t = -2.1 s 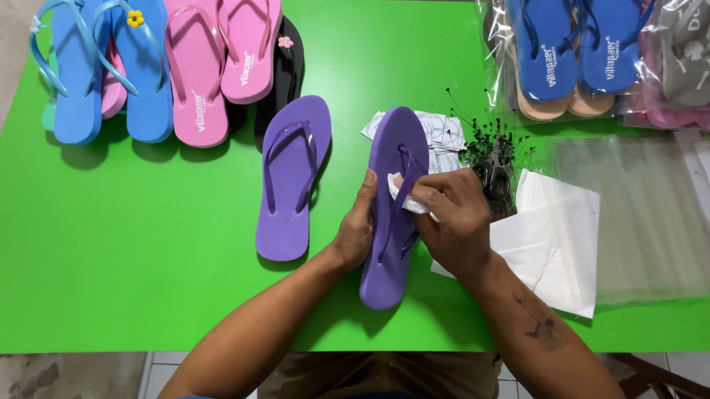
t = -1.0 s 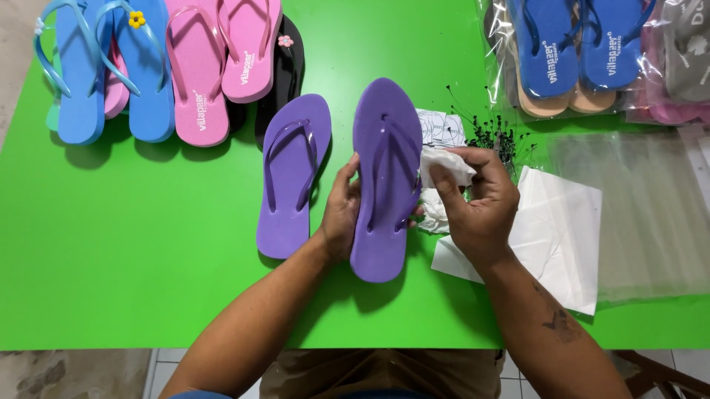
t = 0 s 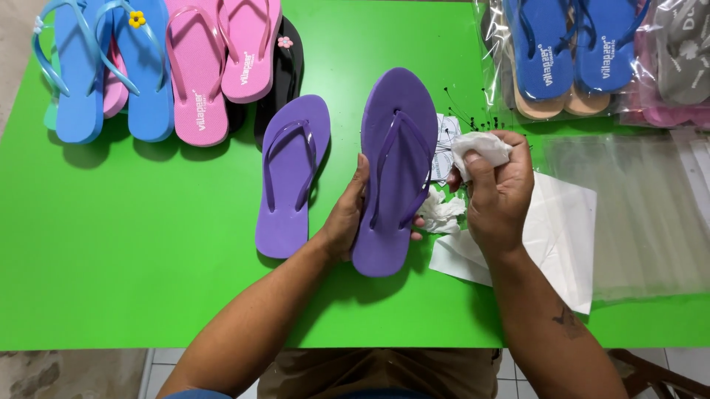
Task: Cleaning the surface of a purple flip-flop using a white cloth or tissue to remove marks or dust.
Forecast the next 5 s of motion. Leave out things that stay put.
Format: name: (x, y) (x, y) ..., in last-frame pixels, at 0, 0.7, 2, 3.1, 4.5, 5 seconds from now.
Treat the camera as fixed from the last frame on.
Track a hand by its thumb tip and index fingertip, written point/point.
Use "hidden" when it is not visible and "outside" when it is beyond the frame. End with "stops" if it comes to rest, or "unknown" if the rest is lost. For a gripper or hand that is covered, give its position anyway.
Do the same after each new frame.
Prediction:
purple flip-flop: (394, 172) (402, 177) (396, 177) (402, 166) (372, 149) (413, 168)
white wiping tissue: (479, 150) (457, 161) (498, 135) (429, 181) (452, 155) (432, 170)
left hand: (364, 151)/(420, 187) (381, 160)/(423, 196) (374, 157)/(411, 187) (391, 172)/(423, 172) (350, 148)/(398, 180) (399, 184)/(425, 214)
right hand: (470, 151)/(480, 144) (438, 162)/(442, 159) (482, 127)/(499, 136) (428, 176)/(450, 153) (452, 154)/(452, 148) (432, 172)/(432, 160)

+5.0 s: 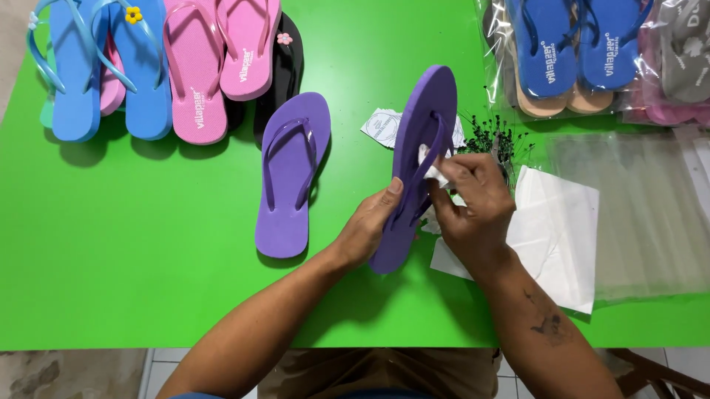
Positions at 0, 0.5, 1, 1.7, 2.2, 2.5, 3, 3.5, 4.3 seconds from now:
purple flip-flop: (415, 166) (404, 154) (378, 146) (369, 142) (354, 134) (364, 134) (349, 131) (346, 132) (382, 147)
white wiping tissue: (434, 168) (435, 178) (418, 194) (417, 191) (394, 219) (381, 211) (412, 203) (423, 198) (446, 180)
left hand: (401, 183)/(426, 213) (375, 162)/(416, 181) (352, 155)/(385, 162) (349, 153)/(388, 154) (334, 153)/(379, 154) (350, 163)/(378, 154) (330, 145)/(375, 151) (336, 145)/(369, 146) (363, 160)/(405, 172)
right hand: (434, 171)/(434, 159) (432, 180)/(429, 160) (416, 197)/(411, 180) (417, 190)/(408, 177) (394, 218)/(384, 208) (388, 212)/(373, 204) (410, 201)/(395, 187) (419, 199)/(405, 172) (429, 176)/(421, 153)

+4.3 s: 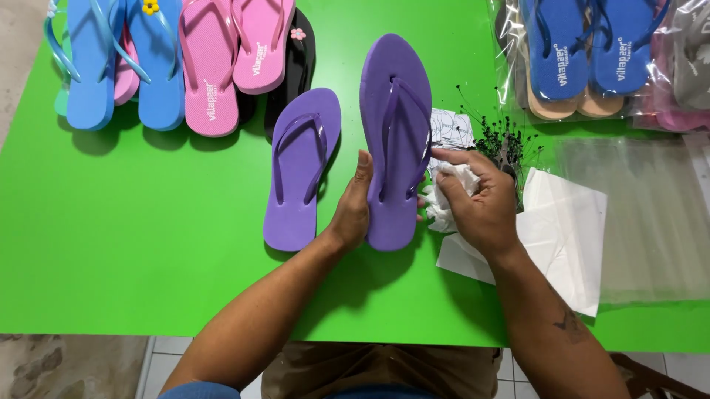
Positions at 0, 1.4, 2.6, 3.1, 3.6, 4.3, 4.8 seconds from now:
purple flip-flop: (395, 143) (392, 158) (355, 142) (356, 139) (361, 138) (374, 145) (381, 149)
white wiping tissue: (457, 178) (451, 174) (407, 203) (416, 201) (414, 211) (390, 213) (428, 197)
left hand: (376, 156)/(416, 169) (420, 201)/(414, 202) (328, 142)/(382, 135) (339, 137)/(389, 143) (361, 146)/(393, 161) (348, 136)/(395, 143) (356, 139)/(403, 149)
right hand: (440, 174)/(433, 151) (433, 168)/(443, 161) (410, 199)/(396, 191) (416, 199)/(403, 185) (406, 214)/(394, 198) (396, 214)/(380, 198) (419, 202)/(412, 189)

